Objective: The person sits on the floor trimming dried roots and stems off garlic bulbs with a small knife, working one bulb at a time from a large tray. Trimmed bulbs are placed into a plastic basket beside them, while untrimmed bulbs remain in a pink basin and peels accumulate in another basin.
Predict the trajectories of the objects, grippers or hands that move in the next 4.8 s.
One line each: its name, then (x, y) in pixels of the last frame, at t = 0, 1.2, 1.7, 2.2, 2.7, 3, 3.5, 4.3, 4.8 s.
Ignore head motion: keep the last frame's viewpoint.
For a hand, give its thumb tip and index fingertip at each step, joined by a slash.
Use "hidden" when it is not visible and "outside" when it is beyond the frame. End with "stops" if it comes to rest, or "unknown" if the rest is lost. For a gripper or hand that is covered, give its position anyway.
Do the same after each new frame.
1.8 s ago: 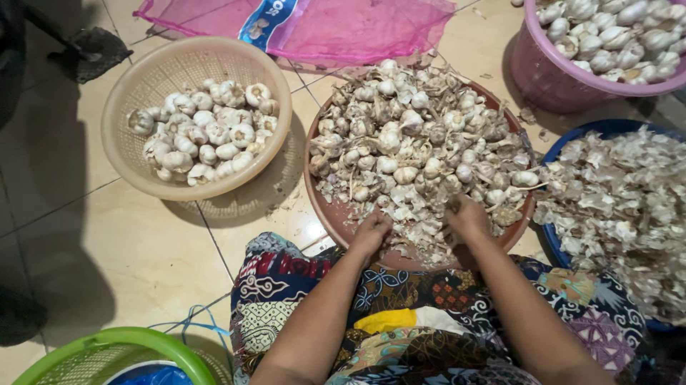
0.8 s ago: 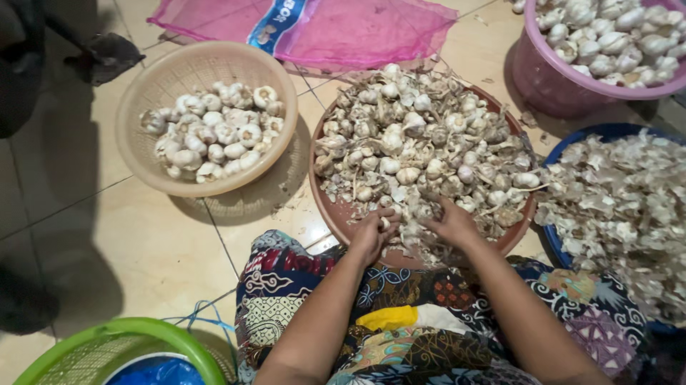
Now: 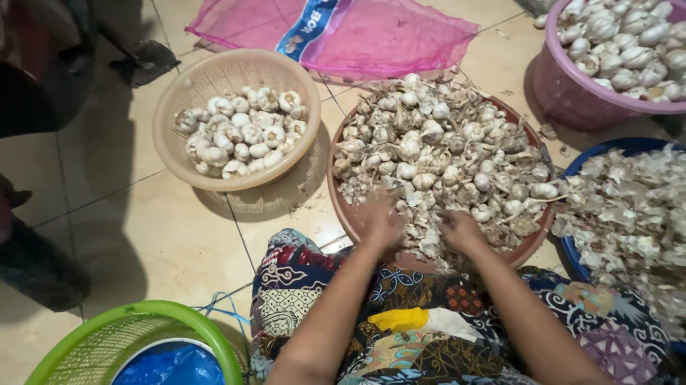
small white garlic bulb: hidden (402, 212) (405, 215) (402, 217) (412, 227) (404, 216) (407, 220) (409, 226) (413, 225)
left hand: (407, 214)/(402, 188) (397, 209)/(402, 205) (400, 215)/(401, 206) (405, 220)/(399, 213) (419, 233)/(415, 225) (404, 220)/(404, 212) (411, 228)/(400, 209) (419, 236)/(414, 221) (416, 235)/(413, 221)
right hand: (436, 222)/(438, 209) (403, 216)/(409, 208) (419, 204)/(414, 197) (414, 223)/(409, 216) (421, 219)/(420, 225) (426, 223)/(419, 212) (422, 227)/(415, 214) (415, 225)/(419, 217) (425, 214)/(422, 218)

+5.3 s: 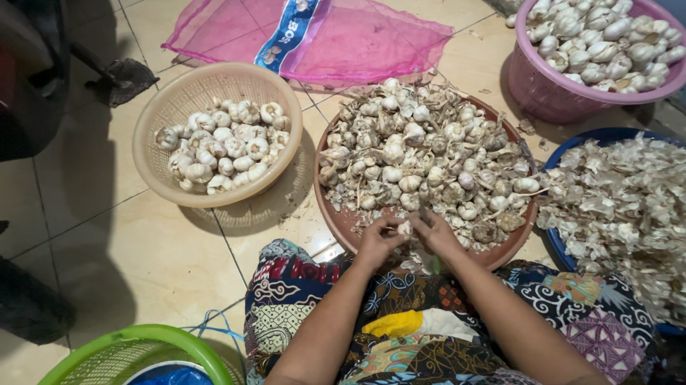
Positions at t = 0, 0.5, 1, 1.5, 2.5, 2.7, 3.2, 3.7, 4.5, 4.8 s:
small knife with green handle: (427, 227) (419, 218) (431, 213) (429, 219) (430, 204) (430, 205) (408, 224) (407, 221) (431, 217) (438, 216)
small white garlic bulb: (403, 228) (397, 229) (325, 181) hidden hidden hidden hidden hidden hidden hidden
brownish garlic bulb: (328, 175) (328, 175) hidden hidden (409, 227) (403, 224) (395, 229) (408, 237) (406, 225) (397, 222)
left hand: (404, 238)/(402, 222) (403, 241)/(399, 225) (337, 188)/(321, 178) (337, 177)/(329, 161) (399, 214)/(407, 214) (397, 215)/(395, 213) (400, 229)/(388, 217) (415, 242)/(404, 224) (403, 230)/(409, 226) (386, 218)/(391, 211)
right hand: (408, 223)/(411, 225) (404, 221)/(406, 220) (414, 216)/(419, 221) (413, 221)/(417, 216) (413, 211)/(414, 205) (418, 205)/(419, 198) (407, 229)/(402, 217) (413, 219)/(408, 219) (425, 200)/(417, 207) (424, 205)/(432, 197)

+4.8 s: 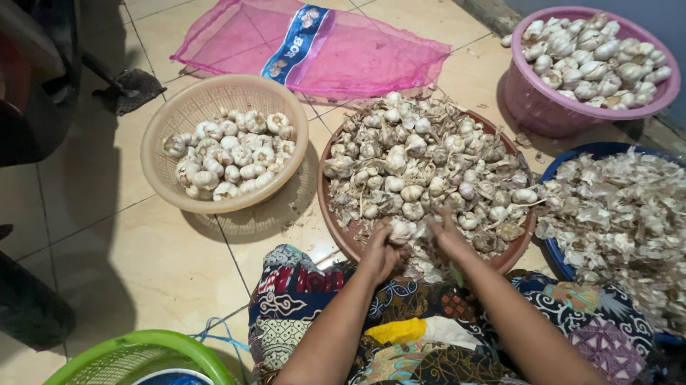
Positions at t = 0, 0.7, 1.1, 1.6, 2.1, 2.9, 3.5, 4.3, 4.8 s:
small knife with green handle: (439, 225) (423, 225) (422, 230) (425, 226) (425, 229) (433, 221) (434, 223) (436, 224) (425, 230)
brownish garlic bulb: (399, 231) (405, 243) (400, 244) (404, 240) (406, 236) (400, 235) (398, 231) hidden hidden
small cream garlic bulb: (370, 211) (370, 211) (370, 211) (370, 211) (370, 211) (370, 211) (370, 211) (387, 220) (397, 226)
left hand: (389, 226)/(394, 219) (397, 230)/(394, 223) (401, 228)/(400, 226) (418, 250)/(402, 232) (411, 253)/(404, 225) (396, 226)/(400, 224) (401, 228)/(392, 220) (374, 204)/(373, 191) (404, 230)/(394, 223)
right hand: (426, 214)/(433, 206) (406, 226)/(409, 231) (405, 238)/(407, 235) (406, 227)/(408, 233) (410, 234)/(413, 229) (419, 224)/(421, 211) (410, 236)/(404, 227) (433, 231)/(424, 235) (413, 247)/(413, 224)

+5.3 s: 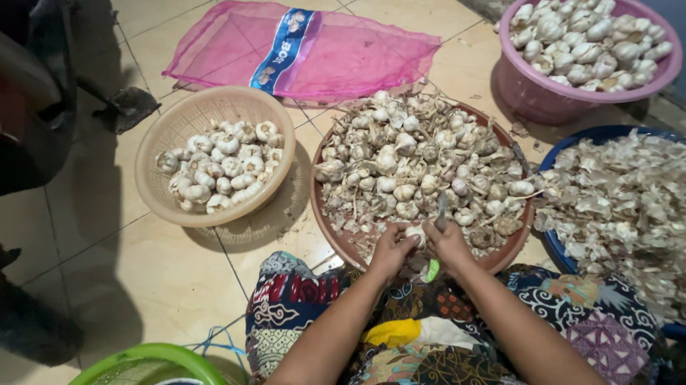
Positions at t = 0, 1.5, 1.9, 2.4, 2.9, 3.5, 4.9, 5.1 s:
small cream garlic bulb: (415, 237) (408, 235) (357, 208) hidden hidden hidden hidden hidden
large white garlic bulb: (330, 170) (330, 170) (330, 170) (330, 170) (330, 170) (333, 170) (392, 227) (398, 230)
left hand: (416, 238)/(413, 229) (404, 236)/(404, 221) (363, 209)/(356, 197) (364, 230)/(367, 225) (336, 200)/(337, 199) (326, 171)/(327, 169) (392, 222)/(386, 213) (397, 229)/(392, 222)
right hand: (422, 222)/(420, 230) (418, 230)/(421, 236) (429, 228)/(427, 226) (426, 233)/(425, 232) (423, 234)/(421, 232) (425, 237)/(421, 232) (412, 229)/(402, 221) (410, 236)/(402, 221)

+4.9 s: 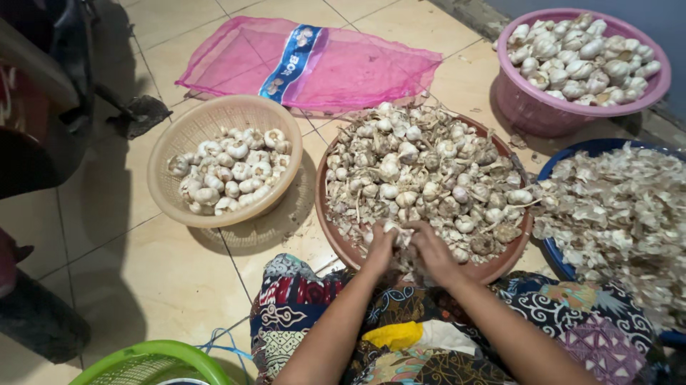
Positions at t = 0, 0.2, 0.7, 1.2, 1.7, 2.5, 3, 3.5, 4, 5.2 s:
small knife with green handle: hidden hidden hidden (425, 232) (418, 236) (419, 240) (421, 232) (417, 243) (423, 237) (418, 249)
large white garlic bulb: (394, 232) (400, 235) (416, 248) (403, 244) (400, 248) (399, 241) (403, 248) (399, 246) (400, 254) (392, 251)
left hand: (394, 227)/(389, 219) (400, 235)/(394, 227) (425, 257)/(418, 244) (394, 238)/(401, 236) (392, 230)/(393, 234) (390, 229)/(398, 234) (393, 232)/(403, 236) (392, 232)/(407, 238) (396, 236)/(407, 244) (378, 227)/(395, 241)
right hand: (414, 233)/(404, 226) (413, 241)/(405, 226) (422, 213)/(423, 211) (410, 241)/(411, 230) (402, 244)/(407, 228) (399, 248)/(403, 237) (408, 231)/(413, 230) (401, 255)/(404, 243) (408, 237)/(409, 237) (404, 260)/(402, 241)

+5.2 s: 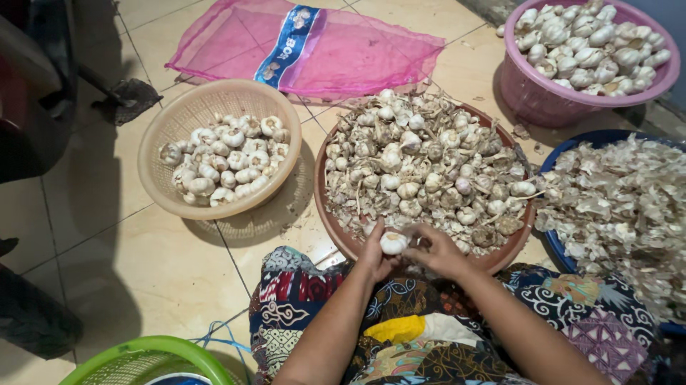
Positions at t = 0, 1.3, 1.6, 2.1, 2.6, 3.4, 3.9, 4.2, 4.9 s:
small knife with green handle: (420, 242) (433, 225) (440, 230) (420, 233) (416, 230) (410, 225) (430, 225) (415, 234) (432, 221)
large white garlic bulb: (392, 243) (235, 160) stops
pale garlic bulb with stem: (370, 227) hidden (376, 220) (389, 226) (392, 234) (408, 244) (389, 232) (394, 246) (388, 229)
left hand: (379, 219)/(396, 233) (368, 217)/(362, 204) (385, 226)/(371, 213) (382, 215)/(389, 217) (387, 226)/(391, 227) (413, 244)/(403, 237) (380, 223)/(389, 222) (391, 230)/(393, 233) (383, 221)/(390, 224)
right hand: (406, 253)/(404, 234) (426, 229)/(421, 220) (422, 234)/(420, 223) (411, 247)/(408, 228) (428, 217)/(419, 206) (413, 221)/(411, 219) (415, 228)/(427, 212) (394, 238)/(397, 234) (414, 227)/(417, 216)

